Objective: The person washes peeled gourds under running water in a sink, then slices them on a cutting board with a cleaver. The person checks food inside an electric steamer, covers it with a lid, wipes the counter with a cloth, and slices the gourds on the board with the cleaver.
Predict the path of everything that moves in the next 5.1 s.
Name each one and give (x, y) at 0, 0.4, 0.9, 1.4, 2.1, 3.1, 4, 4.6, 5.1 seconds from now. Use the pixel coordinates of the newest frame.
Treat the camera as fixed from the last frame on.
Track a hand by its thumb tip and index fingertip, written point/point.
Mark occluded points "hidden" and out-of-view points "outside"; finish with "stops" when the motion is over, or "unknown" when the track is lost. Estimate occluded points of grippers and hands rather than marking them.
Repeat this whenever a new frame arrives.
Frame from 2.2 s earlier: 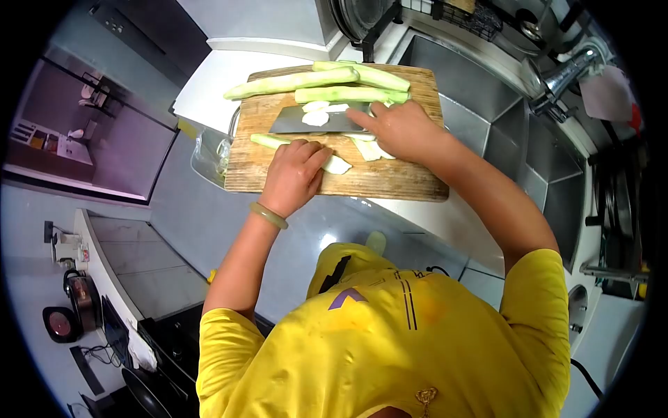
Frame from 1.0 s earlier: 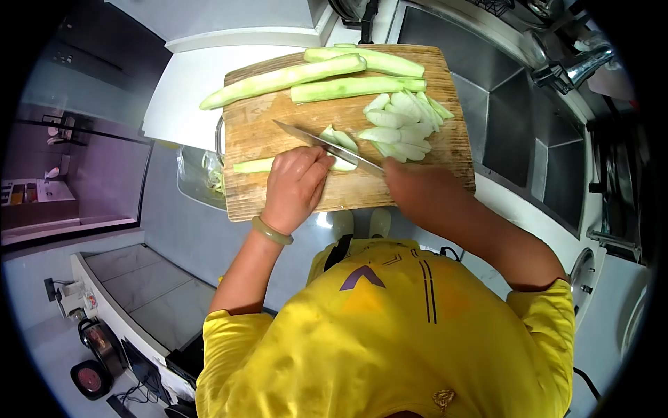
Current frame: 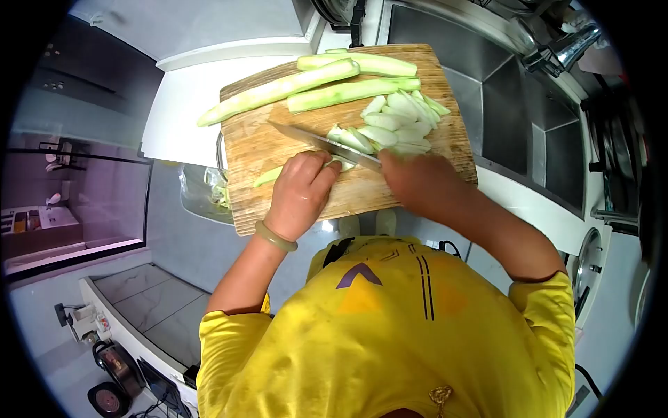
steel cleaver: (328, 145) (315, 156) (339, 128) (318, 152) (329, 141) (309, 160) (286, 174) (345, 173) (355, 174)
partly cut peeled gourd: (301, 169) (297, 179) (314, 156) (309, 167) (320, 161) (311, 179) (302, 185) hidden hidden
left hand: (329, 179)/(338, 168) (324, 190)/(330, 178) (334, 172)/(343, 159) (325, 178)/(328, 165) (330, 172)/(335, 160) (312, 197)/(317, 186) (301, 198)/(305, 189) (322, 103)/(325, 95) (350, 112)/(347, 86)
right hand: (395, 179)/(399, 174) (382, 182)/(388, 178) (399, 164)/(407, 162) (386, 182)/(394, 180) (391, 176)/(398, 172) (376, 186)/(386, 184) (350, 194)/(359, 193) (410, 207)/(416, 201) (414, 207)/(418, 202)

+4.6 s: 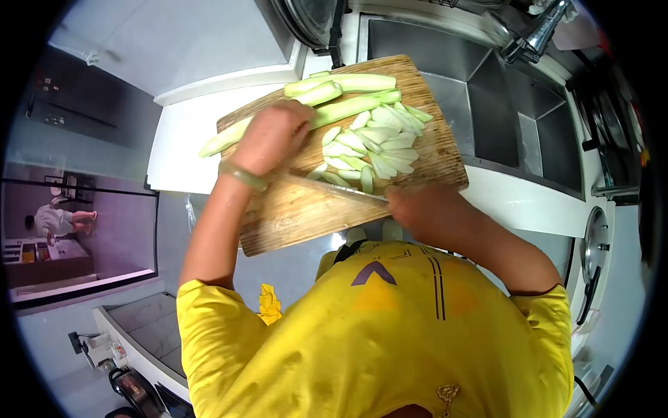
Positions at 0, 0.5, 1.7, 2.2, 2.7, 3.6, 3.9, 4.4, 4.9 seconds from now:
steel cleaver: (336, 189) (344, 189) (339, 173) (344, 151) (329, 165) (331, 148) (322, 159) (330, 142) (318, 166)
medium peeled green gourd: (345, 108) (350, 106) (296, 197) (306, 180) (304, 188) (303, 174) (297, 179) (295, 173) (293, 180)
left hand: (308, 127)/(310, 119) (335, 132)/(330, 107) (335, 204)/(340, 194) (337, 181)/(344, 169) (337, 195)/(344, 183) (328, 183)/(334, 167) (325, 188)/(330, 173) (314, 186)/(327, 168) (314, 194)/(322, 181)
right hand: (400, 213)/(405, 207) (403, 213)/(407, 207) (409, 199)/(411, 195) (408, 179)/(413, 177) (384, 187)/(392, 181) (386, 171)/(395, 168) (377, 178)/(388, 176) (381, 167)/(392, 164) (376, 191)/(389, 186)

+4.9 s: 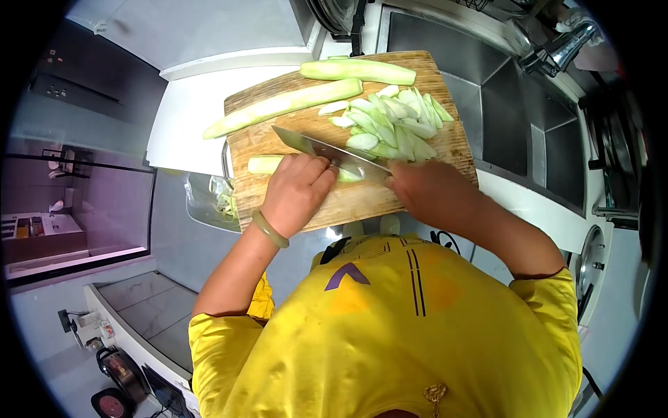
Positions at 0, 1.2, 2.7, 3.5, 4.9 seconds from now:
steel cleaver: (333, 155) (326, 145) (330, 153) (339, 141) (328, 150)
medium peeled green gourd: (304, 166) (306, 162) (326, 172) (333, 165) (331, 171)

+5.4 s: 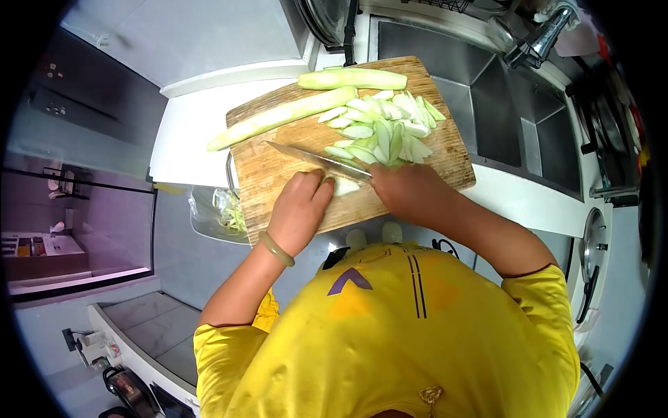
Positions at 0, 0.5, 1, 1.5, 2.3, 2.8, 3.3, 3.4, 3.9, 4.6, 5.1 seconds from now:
steel cleaver: (323, 162) (337, 146) (330, 149) (318, 168) (313, 166) (353, 171) (349, 123) (346, 119) (342, 153) (359, 125) (352, 142)
medium peeled green gourd: (333, 186) (338, 171) (338, 177) (336, 183) (335, 185) hidden hidden hidden hidden hidden hidden
long tapered peeled gourd: (282, 114) (282, 114) (282, 114) (282, 114) (282, 114) (282, 115) (267, 163) (284, 175) (286, 185) (293, 174) (299, 183)
pile of gourd slices: (384, 126) (384, 126) (384, 126) (384, 126) (384, 126) (384, 126) (374, 102) (371, 99) (381, 110) stops
left hand: (326, 198)/(331, 182) (335, 184)/(341, 173) (329, 195)/(336, 181) (327, 197)/(333, 185) (323, 197)/(331, 184) (305, 112)/(308, 89) (274, 174)/(275, 142) (302, 182)/(303, 153) (350, 181)/(351, 167) (340, 157)/(349, 139) (352, 171)/(355, 158)
right hand: (377, 185)/(387, 184) (393, 174)/(399, 172) (396, 178)/(398, 177) (371, 194)/(381, 190) (366, 187)/(376, 185) (408, 195)/(416, 194) (406, 132)/(411, 131) (399, 129)/(403, 128) (402, 171)/(408, 165) (409, 150)/(418, 146) (414, 154)/(421, 158)

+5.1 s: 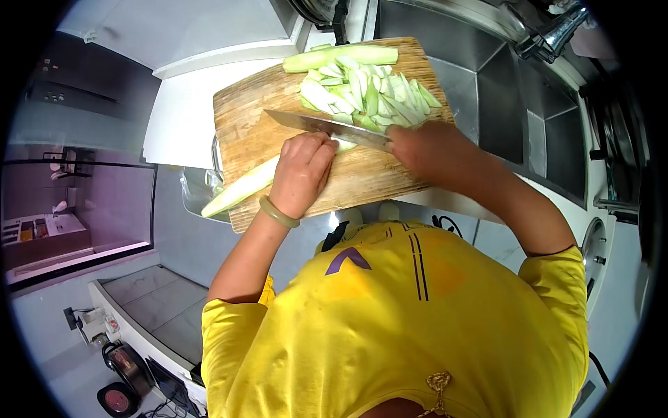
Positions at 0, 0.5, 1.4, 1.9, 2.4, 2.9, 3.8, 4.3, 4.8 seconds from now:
steel cleaver: (330, 129) (318, 136) (334, 133) (327, 140) (340, 124) (329, 129) (332, 117) (324, 129) (313, 139)
long tapered peeled gourd: (278, 168) (275, 177) (286, 157) (280, 163) (282, 160) (283, 158) (291, 144) (289, 155) (283, 161)
left hand: (331, 158)/(334, 145) (324, 165)/(328, 147) (335, 162)/(334, 147) (331, 170)/(333, 159) (329, 153)/(338, 135) (329, 159)/(329, 143) (322, 146)/(331, 126) (320, 159)/(324, 141) (321, 171)/(322, 154)
right hand: (397, 144)/(406, 148) (375, 151)/(385, 148) (395, 156)/(405, 154) (390, 160)/(401, 162) (390, 148)/(400, 145) (389, 155)/(401, 153) (390, 144)/(402, 145) (379, 152)/(391, 152) (376, 167)/(387, 166)

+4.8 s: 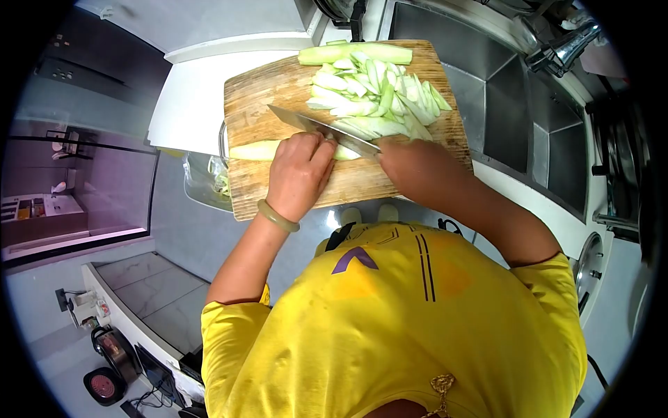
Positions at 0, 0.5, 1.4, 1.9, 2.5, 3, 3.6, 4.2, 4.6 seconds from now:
steel cleaver: (326, 131) (321, 137) (327, 127) (315, 133) (329, 121) (318, 128) (332, 109) (316, 119) (311, 125)
long tapered peeled gourd: (293, 149) (288, 162) (300, 142) (292, 152) (308, 141) (303, 150) (319, 134) (313, 143) (308, 150)
left hand: (330, 162)/(333, 146) (313, 170)/(319, 152) (326, 159)/(328, 142) (317, 165)/(316, 146) (324, 151)/(333, 136) (318, 163)/(322, 147) (329, 146)/(339, 131) (319, 154)/(325, 136) (309, 164)/(313, 149)
right hand: (386, 162)/(397, 163) (372, 162)/(385, 161) (382, 157)/(392, 157) (377, 166)/(389, 168) (383, 157)/(396, 158) (373, 160)/(384, 161) (383, 146)/(395, 151) (367, 156)/(381, 157) (369, 157)/(375, 162)

